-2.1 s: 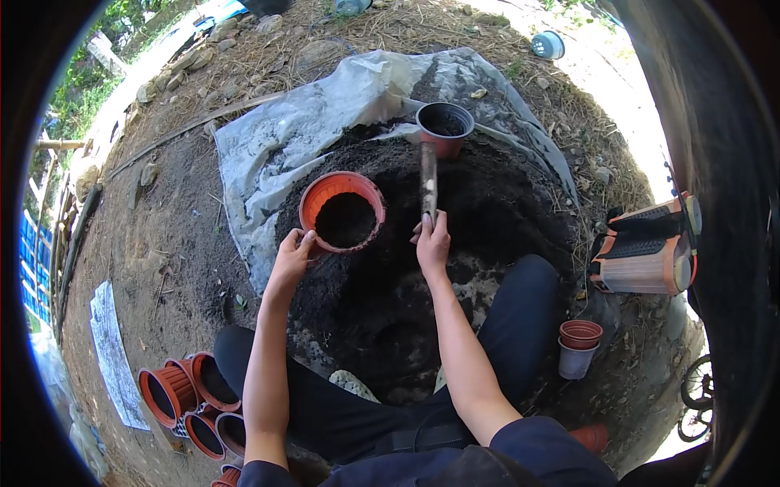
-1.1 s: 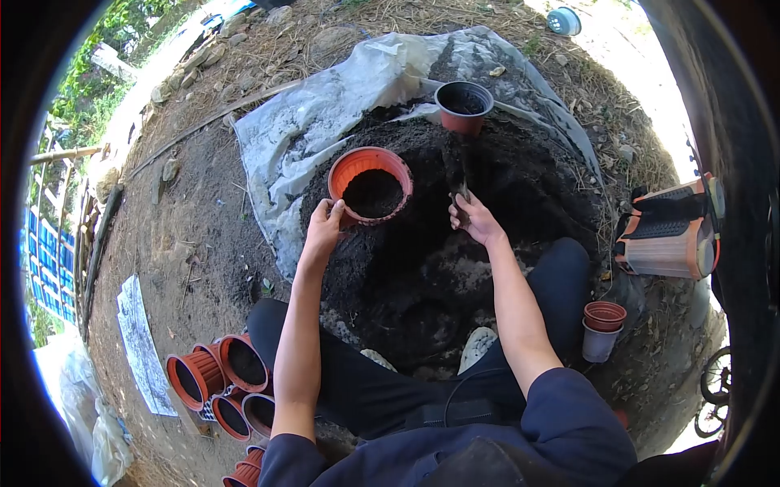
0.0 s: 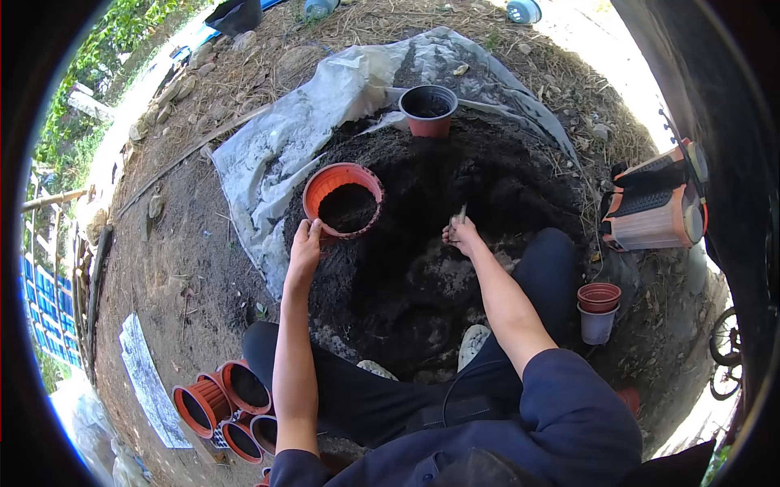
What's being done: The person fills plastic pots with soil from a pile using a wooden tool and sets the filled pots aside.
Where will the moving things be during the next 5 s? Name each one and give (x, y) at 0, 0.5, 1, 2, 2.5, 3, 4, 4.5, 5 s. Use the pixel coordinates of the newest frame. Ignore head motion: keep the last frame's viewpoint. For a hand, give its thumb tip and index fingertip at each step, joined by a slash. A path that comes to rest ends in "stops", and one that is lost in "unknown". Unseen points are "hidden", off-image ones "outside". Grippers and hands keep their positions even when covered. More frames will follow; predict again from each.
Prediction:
ribbed orange plastic pot: (342, 201) (344, 200) (345, 202) (345, 202) (326, 209) (335, 210) stops
flat wooden stick: (462, 215) (431, 204) (452, 157) (406, 201) (445, 174) (495, 215) (387, 193) (538, 229) (477, 220)
left hand: (318, 219)/(323, 228) (316, 218)/(317, 229) (319, 223)/(321, 234) (320, 220)/(322, 232) (303, 228)/(308, 241) (312, 233)/(317, 242) (310, 228)/(314, 234) (318, 241)/(318, 243) (319, 238)/(319, 243)
right hand: (452, 217)/(450, 219) (424, 207)/(422, 208) (449, 181)/(450, 182) (400, 215)/(399, 214) (439, 201)/(437, 203) (479, 225)/(476, 225) (408, 211)/(411, 207) (521, 236)/(526, 241) (468, 227)/(474, 228)

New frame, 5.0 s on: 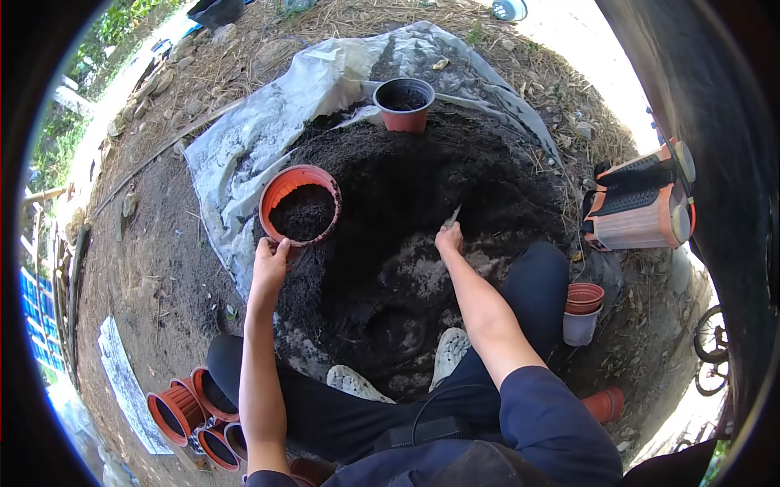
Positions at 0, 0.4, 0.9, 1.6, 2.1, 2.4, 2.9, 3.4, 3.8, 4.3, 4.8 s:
flat wooden stick: (453, 218) (416, 225) (374, 206) (452, 187) (393, 233) (383, 217) (346, 185) (472, 171) (403, 224) (374, 210) (424, 187)
left hand: (285, 238)/(285, 243) (287, 236)/(285, 241) (286, 238)/(284, 243) (286, 239)/(280, 240) (289, 232)/(285, 234) (293, 221)/(291, 227) (298, 222)/(296, 232) (286, 237)/(288, 245) (294, 227)/(294, 234) (293, 221)/(293, 229) (263, 231)/(266, 239)
right hand: (444, 226)/(450, 227) (404, 229)/(409, 227) (367, 214)/(372, 205) (437, 196)/(440, 199) (383, 232)/(385, 237) (377, 236)/(377, 240) (360, 223)/(371, 219) (458, 184)/(461, 184) (391, 230)/(397, 229) (365, 224)/(368, 225) (410, 204)/(417, 208)

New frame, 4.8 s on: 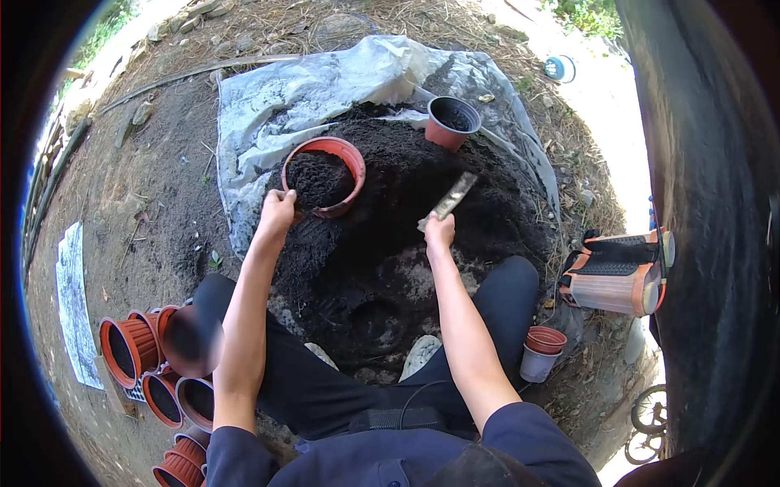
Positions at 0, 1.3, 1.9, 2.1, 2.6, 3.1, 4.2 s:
ribbed orange plastic pot: (323, 177) (347, 175) (347, 178) (354, 180) (351, 178) (342, 176) (353, 179)
flat wooden stick: (450, 201) (408, 211) (421, 165) (439, 163) (436, 167) (393, 185) (441, 195)
left hand: (293, 187)/(291, 197) (323, 183)/(319, 192) (324, 194)/(319, 201) (330, 193)/(322, 201) (323, 188)/(318, 197) (305, 186)/(306, 199) (344, 206)/(336, 203)
right hand: (433, 212)/(436, 217) (395, 221)/(394, 223) (418, 199)/(426, 198) (431, 193)/(438, 195) (426, 197)/(433, 199) (397, 217)/(405, 212) (414, 215)/(423, 212)

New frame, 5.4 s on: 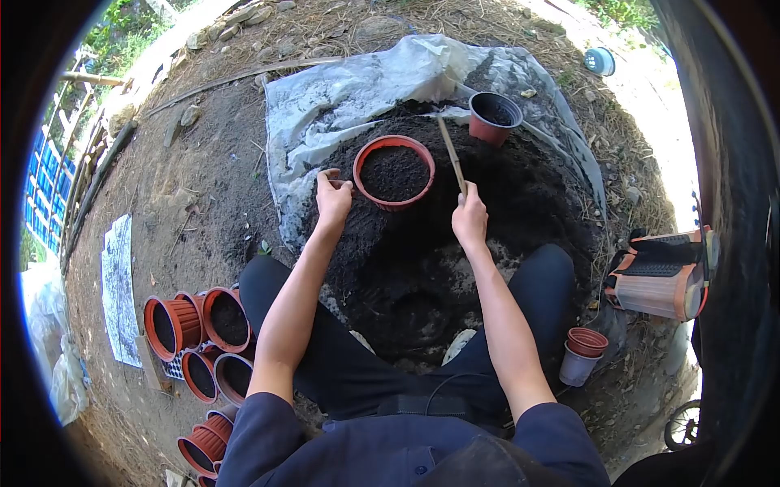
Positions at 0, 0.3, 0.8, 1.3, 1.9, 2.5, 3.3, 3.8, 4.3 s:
flat wooden stick: (453, 159) (479, 154) (445, 163) (483, 157) (457, 168) (439, 170) (460, 163) (438, 169) (460, 162)
left hand: (343, 172)/(343, 176) (359, 170)/(356, 173) (355, 168)/(352, 172) (371, 189)/(367, 184) (368, 182)/(358, 181) (346, 168)/(349, 177) (345, 173)/(349, 181) stops
right hand: (463, 197)/(466, 186) (470, 194)/(472, 185) (470, 191)/(470, 187) (474, 195)/(476, 191) (455, 205)/(456, 203) (447, 207)/(445, 205) (460, 196)/(460, 192) (450, 204)/(447, 201) (459, 195)/(460, 191)

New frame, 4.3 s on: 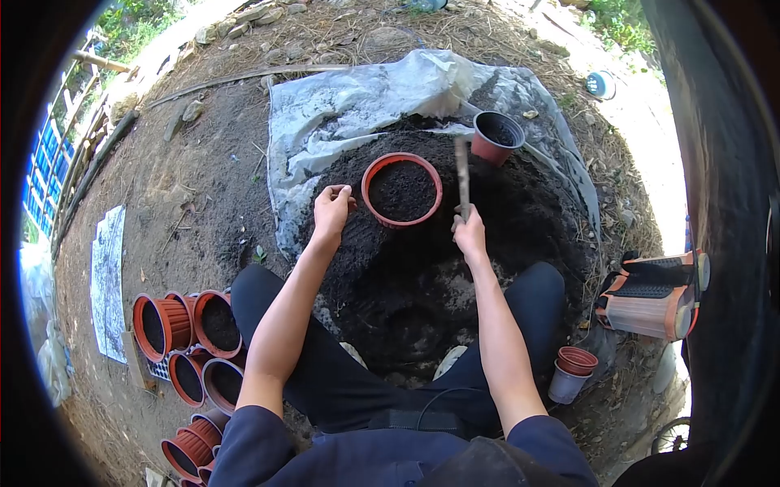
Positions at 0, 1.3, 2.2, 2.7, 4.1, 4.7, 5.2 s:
flat wooden stick: (463, 180) (490, 114) (469, 128) (455, 157) (399, 175) (420, 173) (421, 165)
left hand: (347, 185)/(349, 187) (345, 178)/(346, 180) (350, 179)/(350, 184) (350, 171)/(352, 177) (349, 172)/(349, 178) (384, 206)/(375, 204) (364, 185)/(357, 188)
right hand: (461, 213)/(461, 209) (476, 143)/(476, 149) (453, 166)/(462, 174) (449, 203)/(456, 210) (409, 215)/(419, 218) (425, 209)/(434, 212) (428, 210)/(437, 213)

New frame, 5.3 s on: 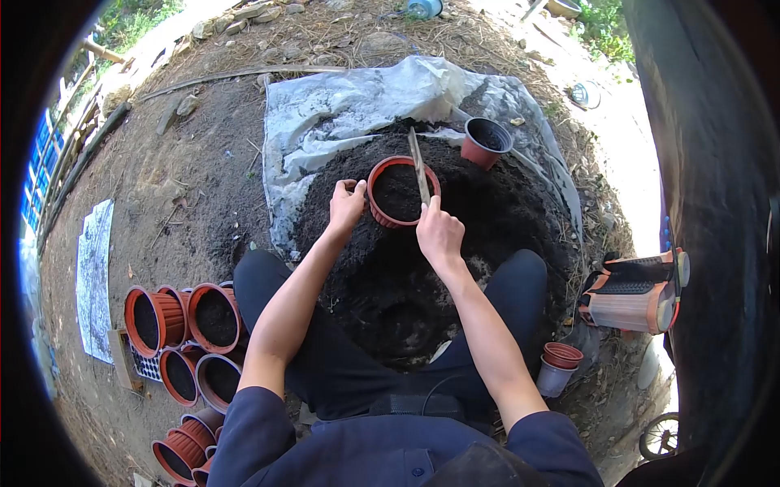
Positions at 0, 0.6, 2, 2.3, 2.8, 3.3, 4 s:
flat wooden stick: (419, 169) (443, 156) (418, 161) (409, 175) (425, 174) (432, 171) (483, 158)
left hand: (363, 182)/(356, 186) (371, 179)/(368, 179) (378, 199)/(375, 211) (361, 183)/(354, 193) (358, 178)/(356, 187) (368, 178)/(363, 183) (379, 186)/(368, 184)
right hand: (426, 208)/(434, 211) (439, 199)/(446, 205) (422, 202)/(430, 207) (419, 207)/(429, 211) (437, 202)/(444, 210) (437, 207)/(445, 212) (469, 187)/(475, 193)

